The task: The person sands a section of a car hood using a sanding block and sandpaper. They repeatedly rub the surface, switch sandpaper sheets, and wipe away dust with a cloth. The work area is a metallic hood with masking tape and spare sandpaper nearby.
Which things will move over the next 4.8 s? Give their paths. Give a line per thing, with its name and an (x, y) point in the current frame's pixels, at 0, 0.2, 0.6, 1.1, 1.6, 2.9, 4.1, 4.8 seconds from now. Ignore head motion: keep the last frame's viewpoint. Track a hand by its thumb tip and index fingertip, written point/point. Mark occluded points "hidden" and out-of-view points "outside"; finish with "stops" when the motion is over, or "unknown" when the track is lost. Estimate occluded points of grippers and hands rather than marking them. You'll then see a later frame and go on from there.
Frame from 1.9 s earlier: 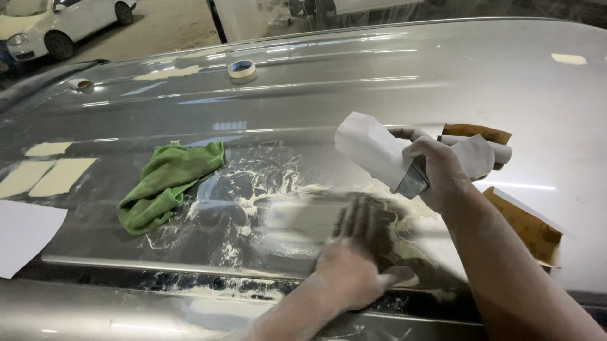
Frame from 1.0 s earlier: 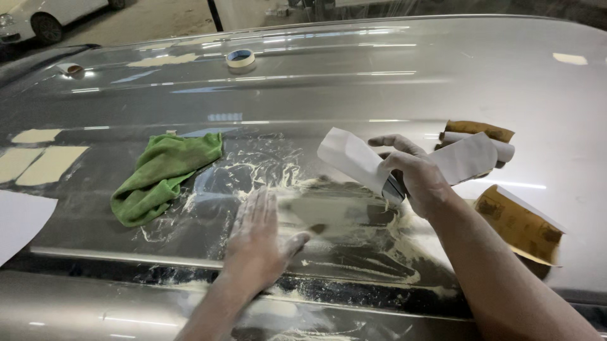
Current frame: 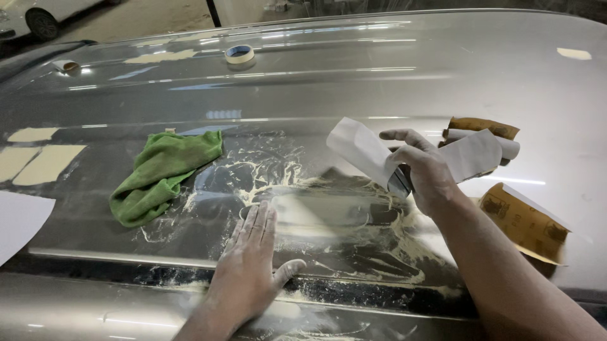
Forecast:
sanding block wrapped in sandpaper: (374, 159) (365, 164) (364, 164) (324, 175) (315, 170) (324, 167) (322, 195) (325, 175)
left hand: (299, 263)/(268, 207) (311, 270)/(273, 219) (407, 307)/(367, 232) (324, 186)/(301, 175) (298, 166)/(296, 158) (305, 174)/(298, 160) (313, 224)/(317, 190) (313, 198)/(321, 154)
right hand: (394, 157)/(382, 137) (385, 161)/(375, 141) (385, 161)/(375, 141) (334, 189)/(340, 156) (330, 196)/(358, 130) (349, 188)/(376, 122) (323, 216)/(325, 185) (353, 197)/(339, 158)

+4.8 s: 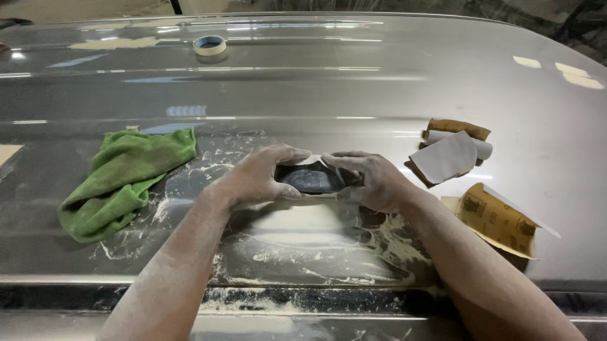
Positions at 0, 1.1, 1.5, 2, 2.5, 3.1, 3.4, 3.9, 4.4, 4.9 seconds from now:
sanding block wrapped in sandpaper: (310, 177) (313, 182) (311, 177) (299, 182) (294, 187) (318, 184) (323, 178) (295, 153) (236, 112) (248, 124)
left hand: (299, 201)/(305, 155) (297, 199)/(307, 155) (288, 194)/(303, 153) (280, 197)/(290, 158) (270, 201)/(282, 163) (297, 198)/(306, 162) (305, 192)/(315, 155) (281, 178)/(278, 135) (217, 128)/(212, 112) (232, 133)/(220, 119)
right hand: (338, 199)/(323, 159) (343, 199)/(328, 165) (333, 200)/(324, 163) (316, 199)/(307, 158) (314, 196)/(298, 163) (342, 202)/(329, 166) (355, 191)/(338, 161) (365, 190)/(364, 161) (244, 279)/(267, 199) (315, 262)/(331, 199)

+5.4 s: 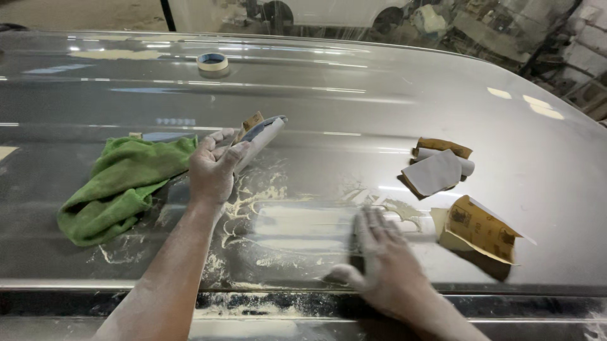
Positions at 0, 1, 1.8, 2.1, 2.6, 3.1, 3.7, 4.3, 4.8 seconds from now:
sanding block wrapped in sandpaper: (258, 137) (251, 135) (279, 209) (286, 209) (277, 215) (282, 216) (276, 218) (284, 221) (347, 229)
left hand: (244, 144)/(229, 134) (238, 141)/(222, 131) (266, 225)/(268, 190) (287, 244)/(286, 182) (279, 242)/(275, 198) (282, 240)/(305, 208) (280, 242)/(279, 219) (291, 243)/(293, 224) (351, 245)/(349, 224)
right hand: (335, 263)/(363, 211) (315, 293)/(327, 220) (348, 224)/(341, 222) (370, 203)/(371, 196) (355, 209)/(359, 192) (353, 206)/(359, 192) (356, 205)/(359, 193) (367, 200)/(367, 192) (359, 192)/(357, 183)

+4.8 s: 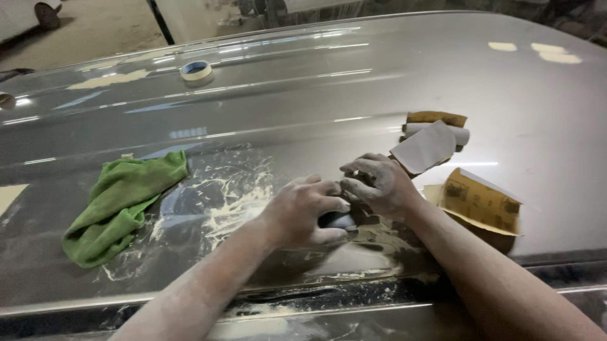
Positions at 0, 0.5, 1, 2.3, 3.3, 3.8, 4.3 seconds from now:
sanding block wrapped in sandpaper: (337, 220) (229, 225) (262, 206) (279, 197) (274, 198) (282, 232) (183, 192)
left hand: (342, 235)/(339, 215) (233, 242)/(236, 219) (271, 223)/(263, 210) (293, 219)/(282, 209) (289, 211)/(278, 208) (286, 241)/(282, 226) (160, 173)/(180, 164)
right hand: (345, 181)/(344, 171) (335, 183)/(338, 175) (336, 186)/(339, 176) (325, 196)/(329, 186) (337, 187)/(339, 176) (332, 192)/(334, 179) (281, 311)/(284, 224)

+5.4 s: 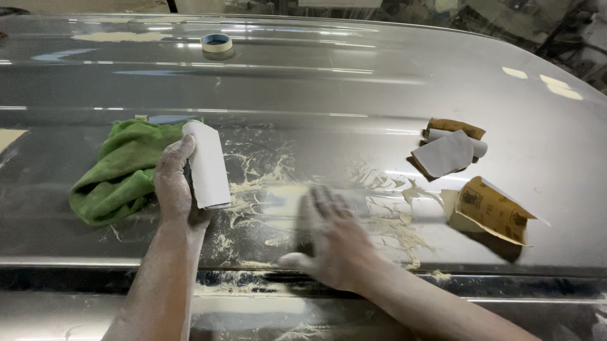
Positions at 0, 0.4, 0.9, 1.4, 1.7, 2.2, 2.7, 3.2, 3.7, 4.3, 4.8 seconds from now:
sanding block wrapped in sandpaper: (208, 166) (203, 166) (203, 166) (209, 167) (209, 168) (199, 164) (209, 165) (209, 172) stops
curled yellow-backed sandpaper sheet: (494, 210) (494, 210) (494, 210) (494, 210) (494, 210) (494, 210) (494, 210) (494, 210) (407, 165) (332, 159) (327, 158)
left hand: (190, 141)/(193, 140) (185, 141)/(188, 143) (187, 144)/(190, 142) (192, 143)/(196, 146) (193, 142)/(196, 144) (183, 140)/(184, 143) (196, 145)/(194, 143) (196, 148)/(195, 144) (187, 154)/(186, 147) stops
right hand: (282, 259)/(311, 194) (232, 272)/(252, 192) (312, 255)/(330, 191) (303, 310)/(312, 227) (247, 320)/(254, 226) (261, 256)/(277, 189) (259, 272)/(271, 198) (419, 237)/(434, 211) (419, 184)/(413, 184) (362, 139)/(344, 154) (339, 150)/(360, 119)

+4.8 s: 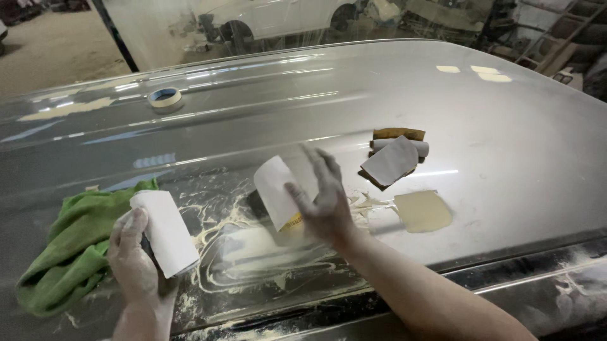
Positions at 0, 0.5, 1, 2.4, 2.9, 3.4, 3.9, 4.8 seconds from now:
sanding block wrapped in sandpaper: (167, 233) (286, 202) (361, 188) (408, 204) (410, 185) (409, 187) (405, 204) (398, 204)
left hand: (141, 217)/(146, 211) (246, 200)/(239, 182) (343, 189)/(338, 190) (365, 164)/(357, 147) (370, 167)/(366, 151) (372, 171)/(371, 154) stops
right hand: (290, 181)/(304, 148) (307, 209)/(298, 171) (352, 215)/(354, 174) (413, 194)/(409, 188) (408, 181)/(408, 180) (406, 178)/(403, 179) (406, 192)/(400, 190) (383, 183)/(386, 187)

